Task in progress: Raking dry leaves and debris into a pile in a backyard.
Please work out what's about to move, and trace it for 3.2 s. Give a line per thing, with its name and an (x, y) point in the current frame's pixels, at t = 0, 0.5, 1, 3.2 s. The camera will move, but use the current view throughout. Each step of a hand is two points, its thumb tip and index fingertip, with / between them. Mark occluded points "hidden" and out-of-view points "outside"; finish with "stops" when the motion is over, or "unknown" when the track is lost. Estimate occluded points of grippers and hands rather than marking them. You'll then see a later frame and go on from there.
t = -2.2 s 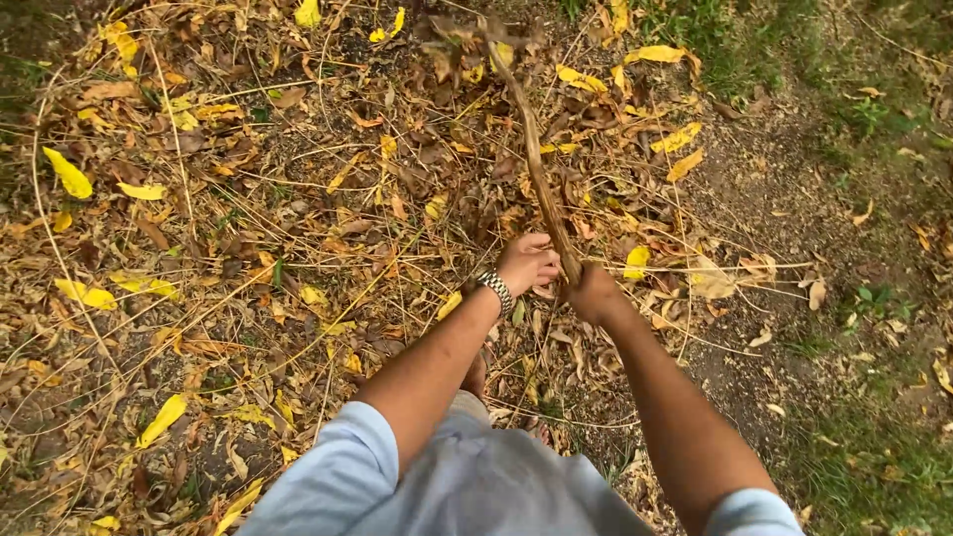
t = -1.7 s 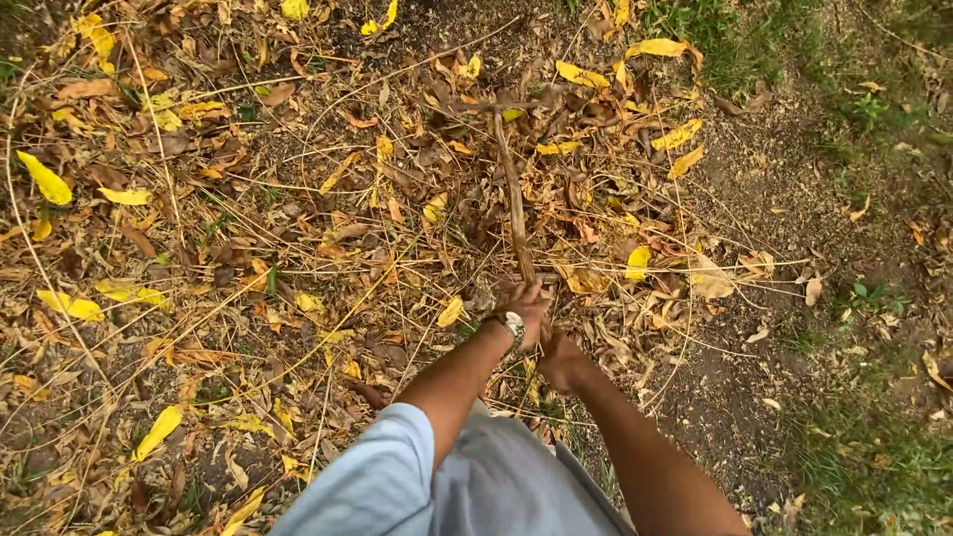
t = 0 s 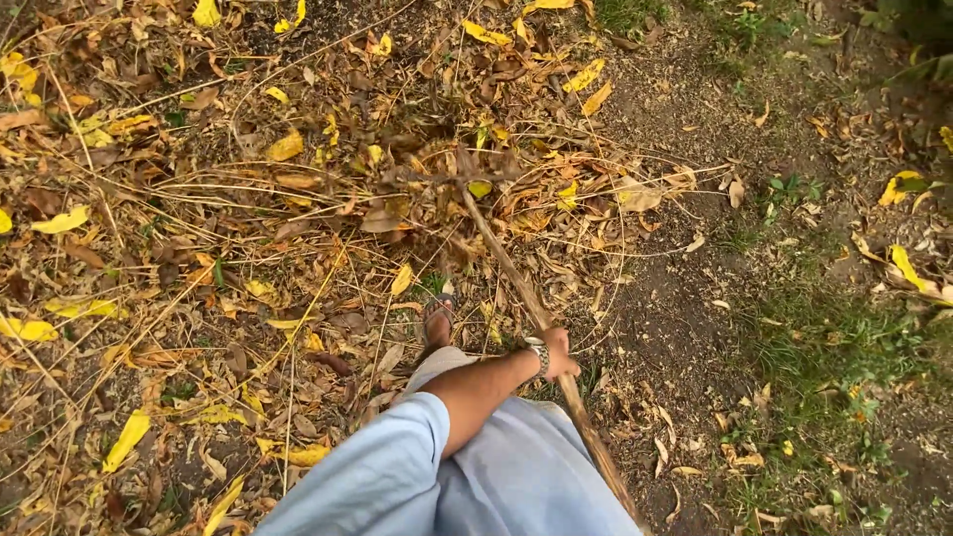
wooden-handled rake: (529, 301) (514, 218) (575, 87) (556, 253)
left hand: (575, 369)/(561, 350) (544, 271)/(543, 267) (565, 179)/(570, 164) (585, 330)/(579, 322)

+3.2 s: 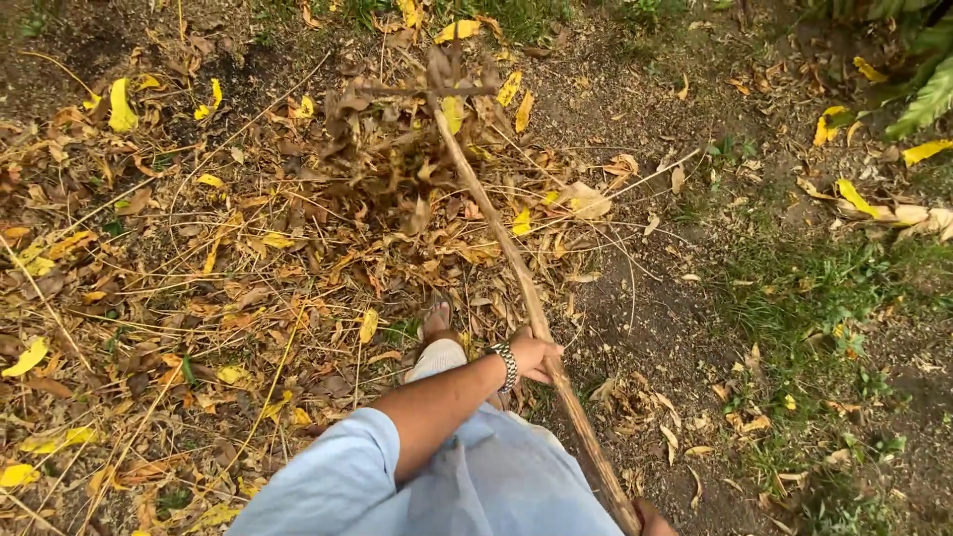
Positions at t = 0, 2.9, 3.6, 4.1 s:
wooden-handled rake: (518, 271) (487, 131) (435, 90) (474, 222)
left hand: (559, 350)/(553, 341) (523, 219)/(518, 216) (455, 238)/(459, 240) (504, 286)/(503, 290)

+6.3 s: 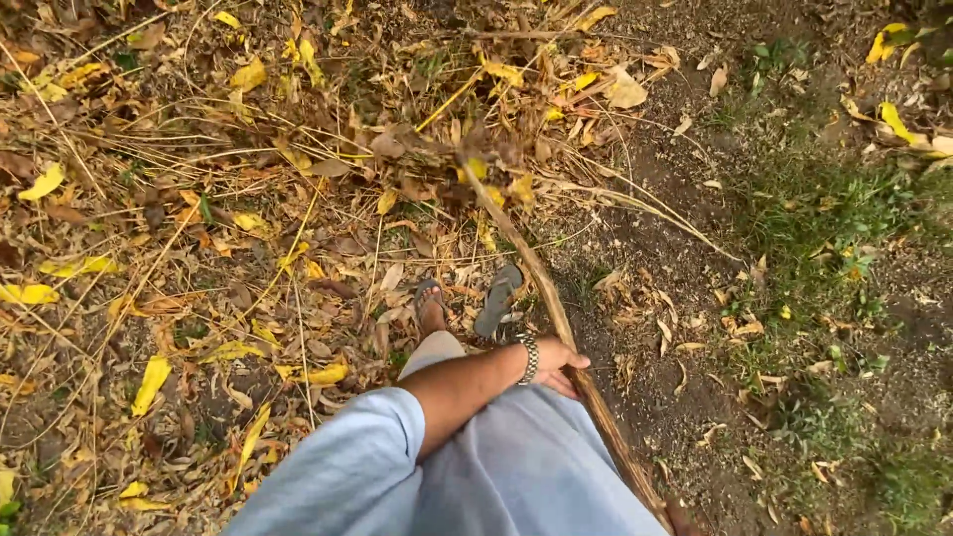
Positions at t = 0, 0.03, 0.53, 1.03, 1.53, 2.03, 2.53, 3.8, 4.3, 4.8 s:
wooden-handled rake: (548, 295) (548, 295) (551, 240) (495, 161) (363, 108) (387, 212) (441, 266) (396, 235) (259, 200) (185, 201)
left hand: (588, 360)/(587, 366) (589, 361)/(588, 369) (589, 333)/(581, 319) (561, 264)/(548, 249) (455, 206)/(457, 211) (431, 265)/(434, 266) (495, 283)/(491, 286) (523, 308)/(496, 292) (299, 190)/(304, 196) (91, 139)/(128, 154)

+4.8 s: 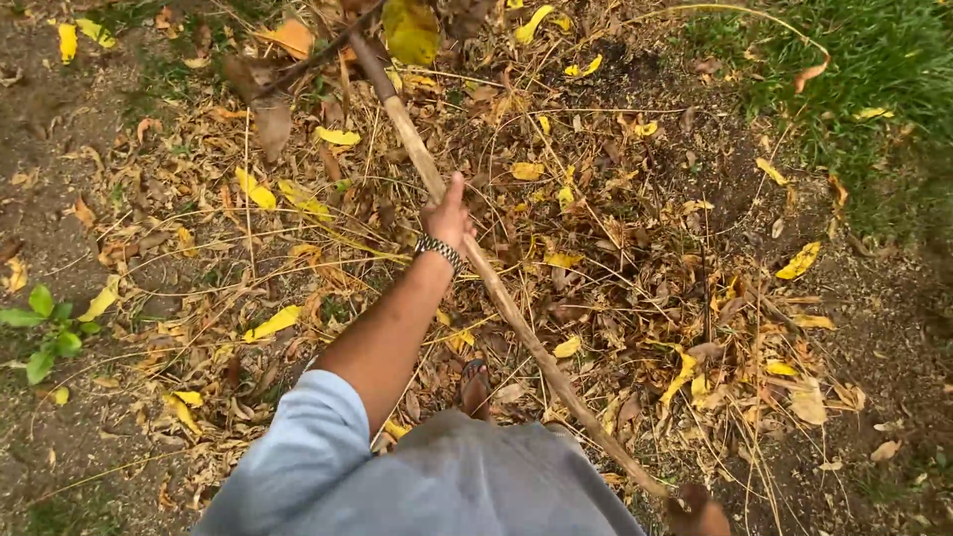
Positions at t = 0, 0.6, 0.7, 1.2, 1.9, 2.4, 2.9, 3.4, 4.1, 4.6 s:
wooden-handled rake: (469, 246) (391, 254) (390, 267) (380, 318) (394, 319) (371, 327) (378, 324) (381, 322) (382, 323) (375, 332)
long pale brown dry leaf: hidden (563, 76) (564, 98) (546, 222) (549, 259) (535, 210) hidden hidden hidden hidden
crumpled grey-brown leaf: hidden hidden hidden hidden (519, 258) (492, 263) (493, 270) (496, 262) (477, 316) (529, 134)
broad dark brown leaf: hidden (375, 94) (373, 109) (377, 234) (394, 233) (366, 252) (379, 256) (384, 252) (381, 259) (372, 269)
left hand: (459, 174)/(463, 192) (428, 288)/(426, 304) (426, 296)/(423, 313) (422, 346)/(420, 359) (430, 349)/(429, 362) (416, 354)/(408, 370) (421, 358)/(418, 368) stops

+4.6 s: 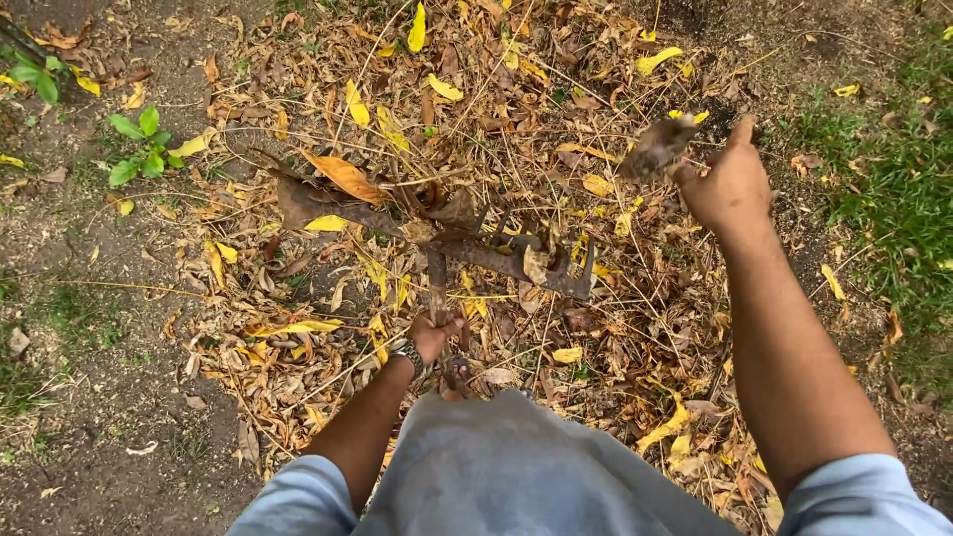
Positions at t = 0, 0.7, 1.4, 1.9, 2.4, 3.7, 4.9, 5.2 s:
wooden-handled rake: (436, 280) (447, 283) (452, 281) (451, 280) (449, 279) (456, 277) stops
broad dark brown leaf: (457, 225) (471, 229) (481, 225) (480, 227) (478, 223) (565, 130) hidden hidden
right hand: (675, 174)/(735, 126) (621, 182)/(620, 186) (549, 255)/(555, 244) (586, 206)/(593, 207) (551, 240)/(553, 222) (596, 156)/(611, 160) (530, 231)/(533, 214) (506, 209)/(524, 215)

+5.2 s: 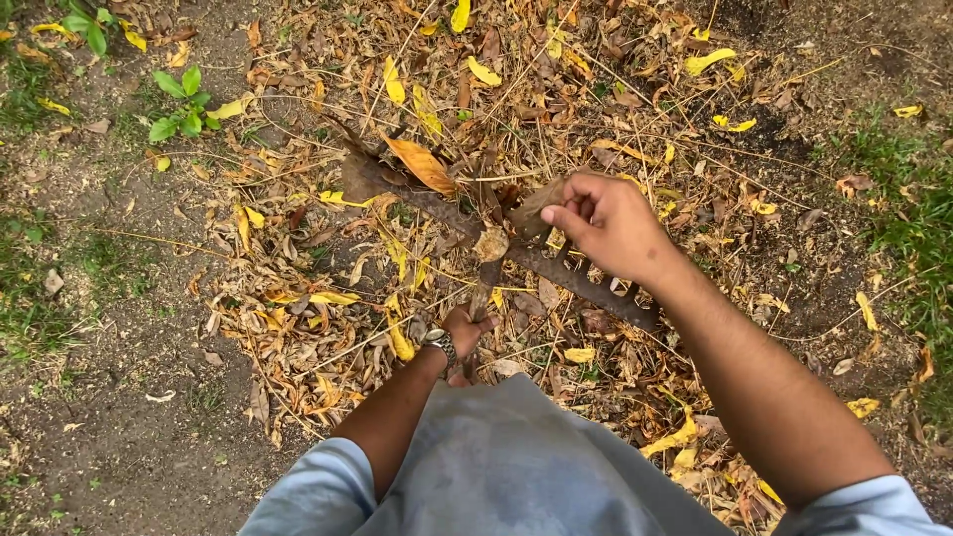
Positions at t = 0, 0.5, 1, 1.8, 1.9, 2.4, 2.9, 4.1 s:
wooden-handled rake: (488, 275) (489, 275) (483, 277) (491, 280) (491, 277) (508, 289) (521, 289) (526, 281)
left hand: (499, 320)/(482, 326) (498, 319)/(485, 325) (495, 320)/(481, 326) (503, 326)/(485, 323) (503, 324)/(483, 322) (510, 331)/(490, 314) (518, 332)/(495, 311) (516, 331)/(492, 306)
right hand: (551, 212)/(568, 219) (575, 216)/(583, 200) (637, 191)/(647, 145) (661, 139)/(675, 121) (656, 147)/(684, 108) (584, 176)/(589, 181) (552, 189)/(551, 173) (526, 232)/(529, 224)

